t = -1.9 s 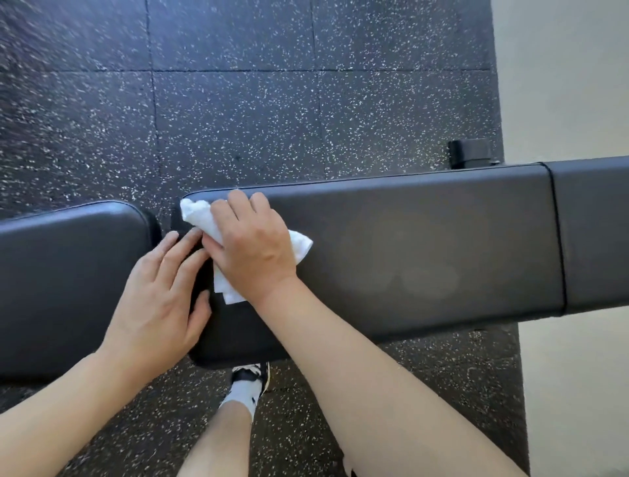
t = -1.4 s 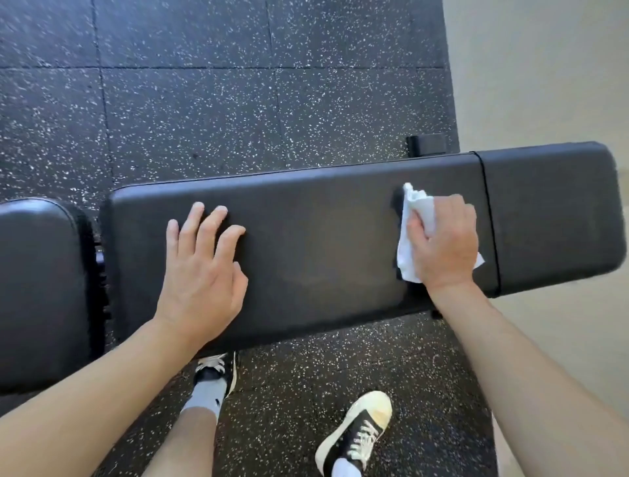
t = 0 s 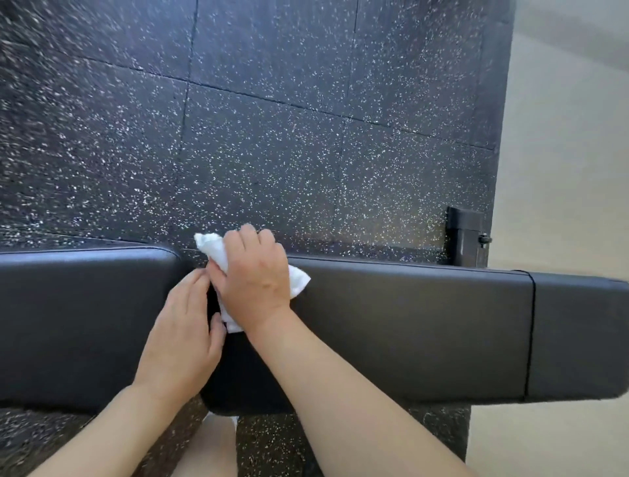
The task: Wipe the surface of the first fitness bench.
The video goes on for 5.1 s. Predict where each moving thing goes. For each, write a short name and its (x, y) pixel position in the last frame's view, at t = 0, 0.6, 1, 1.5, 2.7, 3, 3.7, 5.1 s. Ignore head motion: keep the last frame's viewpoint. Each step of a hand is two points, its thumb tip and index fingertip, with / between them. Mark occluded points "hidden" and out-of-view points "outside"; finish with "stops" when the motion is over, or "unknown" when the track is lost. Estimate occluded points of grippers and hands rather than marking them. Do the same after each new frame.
white cleaning cloth: (236, 277) (348, 270) (343, 270) (394, 276) (257, 248) (332, 265) (319, 263) (504, 278)
left hand: (214, 318)/(211, 276) (258, 275)/(234, 250) (258, 276)/(233, 249) (258, 278)/(232, 249) (258, 278)/(228, 251) (259, 279)/(232, 249) (263, 276)/(259, 250) (455, 265)/(443, 279)
right hand: (215, 256)/(235, 252) (326, 241)/(348, 257) (324, 242)/(340, 260) (381, 251)/(392, 265) (243, 233)/(261, 246) (314, 238)/(334, 256) (306, 235)/(322, 253) (496, 252)/(507, 272)

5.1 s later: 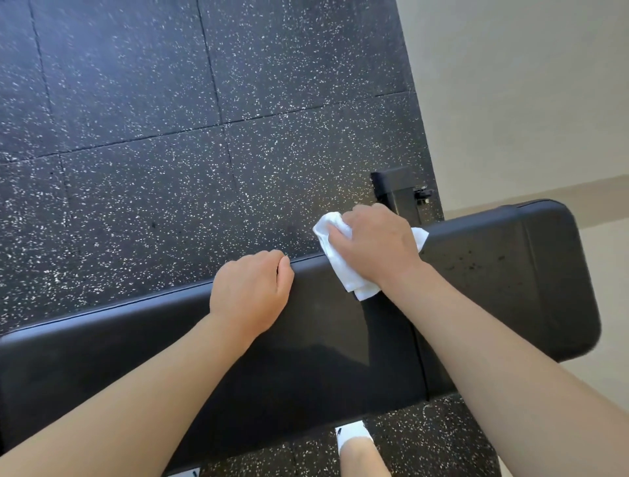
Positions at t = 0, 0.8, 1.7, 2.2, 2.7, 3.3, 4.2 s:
white cleaning cloth: (352, 252) (343, 266) (398, 417) (386, 353) (348, 423) (352, 424) (305, 439)
left hand: (278, 257)/(271, 279) (291, 270)/(286, 263) (307, 363)/(347, 341) stops
right hand: (332, 223)/(353, 243) (333, 236)/(346, 238) (405, 402)/(412, 399) (391, 339)/(394, 340) (353, 415)/(366, 420) (362, 425)/(371, 423) (315, 436)/(324, 434)

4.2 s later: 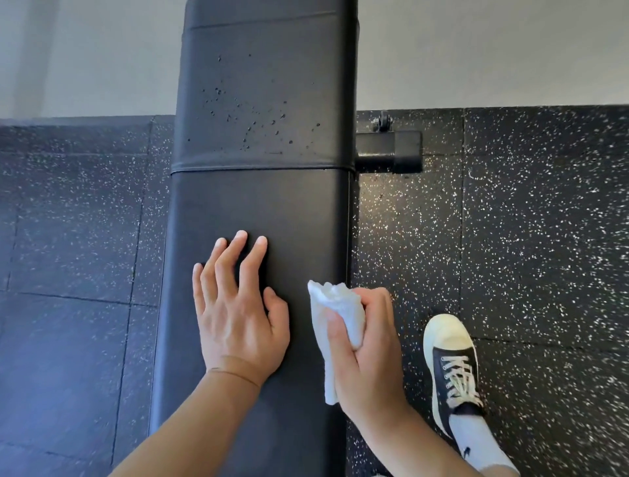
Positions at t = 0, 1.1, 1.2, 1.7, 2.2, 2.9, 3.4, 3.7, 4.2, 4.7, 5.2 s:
white cleaning cloth: (336, 325) (348, 196) (349, 191) (342, 299) (344, 382) (343, 349) outside (344, 396) outside outside (294, 386)
left hand: (264, 291)/(256, 241) (266, 292)/(256, 245) (265, 293)/(256, 244) (265, 291)/(258, 243) (266, 298)/(255, 254) (284, 420)/(273, 369) (284, 422)/(273, 370) (285, 426)/(275, 375) (280, 431)/(274, 399) outside (240, 417)/(220, 370)
right hand: (338, 312)/(342, 301) (346, 185)/(357, 171) (347, 173)/(358, 165) (341, 281)/(349, 275) (343, 358)/(353, 358) (347, 332)/(354, 330) outside (348, 381)/(353, 371) outside (305, 460)/(311, 454) (267, 377)/(285, 362)

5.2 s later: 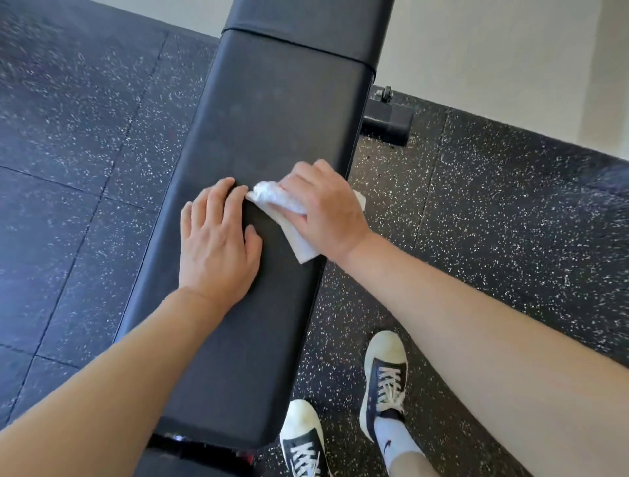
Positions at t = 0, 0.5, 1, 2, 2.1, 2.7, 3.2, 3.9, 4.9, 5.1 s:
white cleaning cloth: (297, 214) (277, 110) (237, 53) (298, 97) (330, 92) outside outside outside (323, 10) outside
left hand: (247, 228)/(237, 191) (242, 141)/(223, 107) (239, 142)/(218, 108) (217, 94)/(206, 85) (228, 79)/(212, 69) (237, 56)/(217, 65) stops
right hand: (278, 199)/(294, 196) (254, 89)/(260, 87) (216, 31)/(228, 37) (269, 93)/(277, 88) (303, 90)/(310, 90) outside outside outside (298, 12)/(314, 4) outside

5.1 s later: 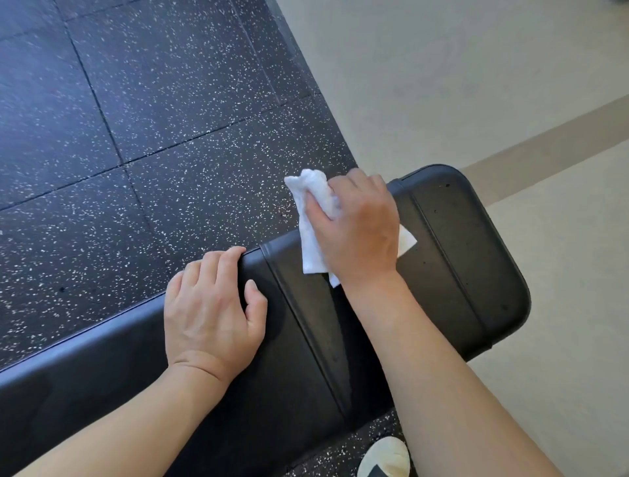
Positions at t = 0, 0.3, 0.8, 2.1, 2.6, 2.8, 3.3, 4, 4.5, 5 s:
white cleaning cloth: (326, 224) (306, 300) (395, 284) (381, 303) (385, 242) (323, 219) (367, 207) (357, 209) (376, 204) (285, 254)
right hand: (314, 190)/(330, 208) (294, 276)/(306, 279) (393, 249)/(397, 256) (377, 273)/(380, 268) (383, 215)/(387, 218) (306, 183)/(321, 191) (349, 174)/(369, 186) (340, 181)/(359, 192) (368, 184)/(386, 194) (262, 212)/(287, 234)

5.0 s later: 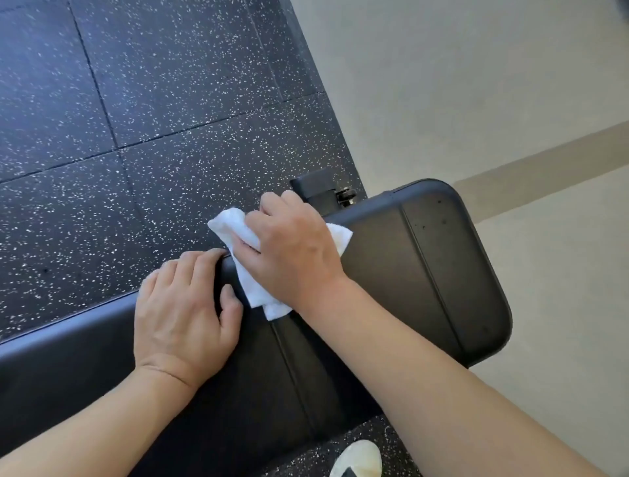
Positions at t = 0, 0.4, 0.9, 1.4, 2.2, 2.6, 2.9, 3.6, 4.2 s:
white cleaning cloth: (263, 260) (338, 296) (327, 220) (295, 382) (401, 402) (359, 436) (465, 358) (379, 330) (359, 260)
left hand: (225, 287)/(213, 259) (222, 285)/(212, 255) (229, 288)/(222, 249) (246, 310)/(279, 270) (257, 329)/(304, 296) (256, 328)/(299, 293) (257, 327)/(300, 292) (253, 328)/(300, 291) (250, 337)/(300, 299)
right hand: (243, 215)/(268, 239) (324, 277)/(337, 268) (330, 194)/(339, 197) (291, 363)/(299, 360) (417, 394)/(426, 392) (380, 425)/(393, 430) (486, 371)/(487, 367) (395, 306)/(396, 307) (361, 254)/(366, 228)

